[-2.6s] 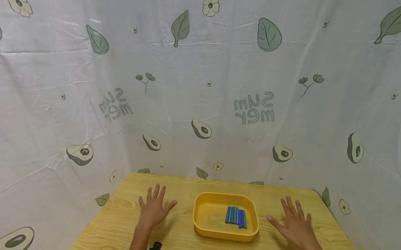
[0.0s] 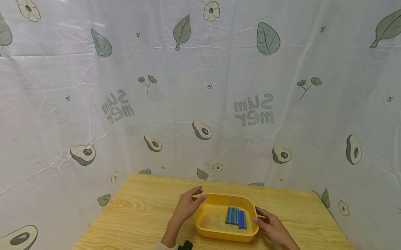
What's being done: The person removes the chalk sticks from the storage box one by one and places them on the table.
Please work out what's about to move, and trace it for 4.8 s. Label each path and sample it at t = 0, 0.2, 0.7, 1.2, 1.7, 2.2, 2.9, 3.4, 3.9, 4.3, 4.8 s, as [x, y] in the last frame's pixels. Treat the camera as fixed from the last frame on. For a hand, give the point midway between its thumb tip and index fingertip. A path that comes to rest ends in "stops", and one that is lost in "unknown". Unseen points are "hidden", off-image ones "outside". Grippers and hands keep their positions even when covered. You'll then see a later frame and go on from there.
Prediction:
teal green chalk stick: [227, 215] [227, 215] [227, 215] [227, 215] [227, 215] [227, 215] [227, 217] [226, 216] [224, 211] [217, 202] [206, 198]
left hand: [209, 191] [212, 193] [222, 198] [227, 202] [232, 205] [234, 210] [233, 213] [232, 213] [230, 208] [222, 199] [212, 195]

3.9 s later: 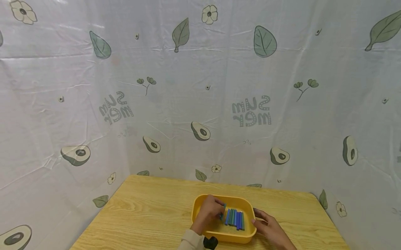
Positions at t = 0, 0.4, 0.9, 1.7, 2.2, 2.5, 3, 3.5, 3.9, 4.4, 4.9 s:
teal green chalk stick: [222, 212] [215, 203] [204, 199] [184, 198] [174, 202] [172, 204] [166, 209] [166, 212] stops
left hand: [228, 209] [221, 200] [210, 196] [188, 195] [178, 200] [175, 201] [170, 206] [170, 210] [170, 211] [171, 205] [183, 195]

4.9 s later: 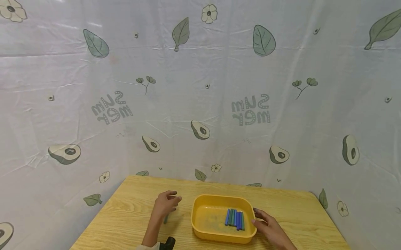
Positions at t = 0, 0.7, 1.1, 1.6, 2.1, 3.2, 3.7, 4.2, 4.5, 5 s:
left hand: [183, 195] [198, 193] [206, 195] [214, 198] [224, 202] [233, 212] [233, 215] [233, 215] [232, 213] [231, 209]

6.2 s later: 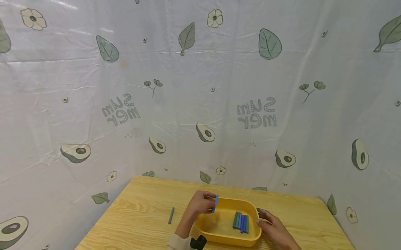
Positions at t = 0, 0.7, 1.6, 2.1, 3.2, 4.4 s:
light blue chalk stick: [215, 203] [197, 200] [177, 205] [171, 208] [169, 215] [169, 215]
left hand: [220, 201] [201, 197] [180, 203] [174, 206] [172, 212] [178, 203]

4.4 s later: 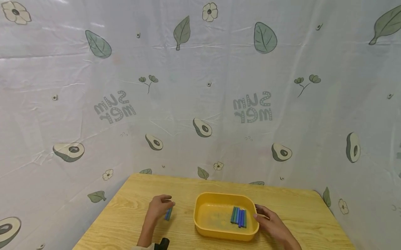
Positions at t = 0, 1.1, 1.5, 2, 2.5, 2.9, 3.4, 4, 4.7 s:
left hand: [177, 199] [201, 193] [209, 194] [219, 196] [228, 200] [234, 204] [239, 207] [239, 212] [237, 212]

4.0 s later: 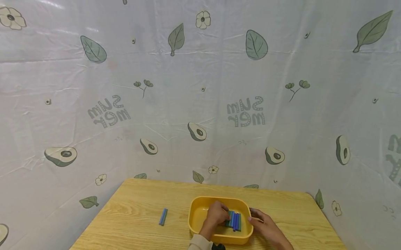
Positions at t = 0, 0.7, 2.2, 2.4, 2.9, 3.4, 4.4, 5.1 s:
teal green chalk stick: [228, 220] [227, 219] [223, 213] [222, 213] [218, 211] [209, 207] [190, 204] [179, 208]
left hand: [234, 215] [232, 215] [229, 210] [228, 210] [223, 207] [214, 203] [195, 201] [184, 204]

